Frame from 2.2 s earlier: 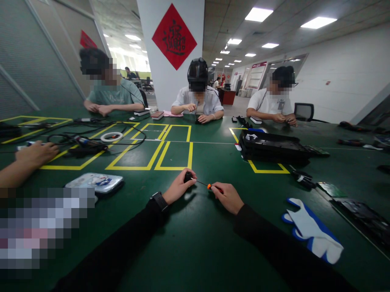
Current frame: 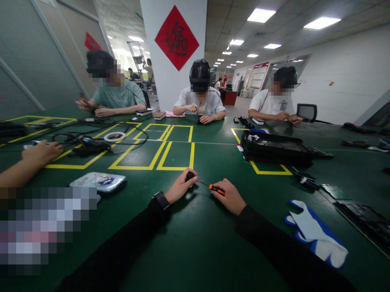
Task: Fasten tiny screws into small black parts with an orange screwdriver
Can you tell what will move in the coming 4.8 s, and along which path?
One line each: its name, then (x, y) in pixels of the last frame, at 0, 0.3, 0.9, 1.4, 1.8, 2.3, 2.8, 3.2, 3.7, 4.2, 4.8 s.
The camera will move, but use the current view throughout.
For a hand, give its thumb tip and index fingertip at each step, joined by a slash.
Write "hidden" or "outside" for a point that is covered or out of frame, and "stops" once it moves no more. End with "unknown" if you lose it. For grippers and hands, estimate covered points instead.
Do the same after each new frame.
right hand: (213, 191)/(211, 188) (215, 188)/(212, 189) (216, 189)/(213, 189) (217, 188)/(213, 189) (216, 189)/(214, 186) (215, 191)/(214, 186) (216, 192)/(216, 187) (218, 190)/(217, 186) (219, 190)/(218, 186) (218, 191)/(217, 186) (215, 190)/(212, 180)

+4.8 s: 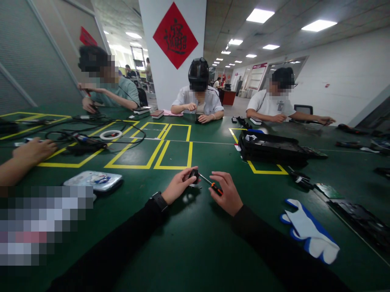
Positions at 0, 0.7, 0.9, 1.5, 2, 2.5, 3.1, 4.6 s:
small black plastic part: (193, 176) (276, 149) (301, 162) (293, 177) (293, 174) stops
left hand: (196, 178)/(198, 168) (200, 185)/(199, 181) (204, 191)/(203, 187) (203, 187)/(203, 188) (201, 183)/(205, 180) (205, 184)/(207, 185) (199, 183)/(200, 183) unknown
right hand: (213, 189)/(210, 179) (274, 155)/(284, 145) (299, 163)/(303, 161) (287, 181)/(291, 176) (287, 176)/(293, 172) (225, 187)/(221, 179) (214, 184)/(213, 185) (300, 174)/(301, 173)

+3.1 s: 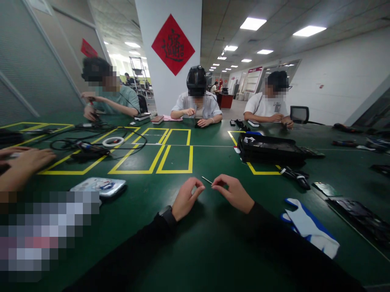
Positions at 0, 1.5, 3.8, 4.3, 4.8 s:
bunch of small black parts: (301, 180) (301, 180) (301, 180) (284, 172) hidden
right hand: (215, 186)/(215, 186) (298, 173)/(299, 173) (294, 166)/(300, 167) (291, 171)/(293, 169) unknown

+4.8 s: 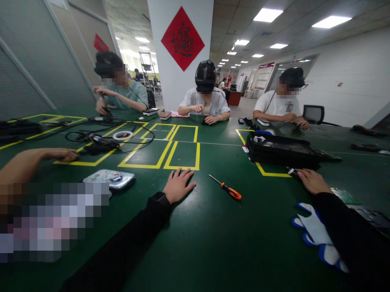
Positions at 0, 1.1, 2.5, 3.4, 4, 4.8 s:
bunch of small black parts: hidden (179, 165) (188, 167) stops
small black plastic part: hidden hidden (184, 178) (196, 173) (191, 172) (194, 175)
left hand: (195, 184)/(195, 172) (180, 166)/(181, 162) (190, 183)/(185, 178) (202, 175)/(201, 174) (197, 173)/(195, 172) (203, 176)/(202, 173)

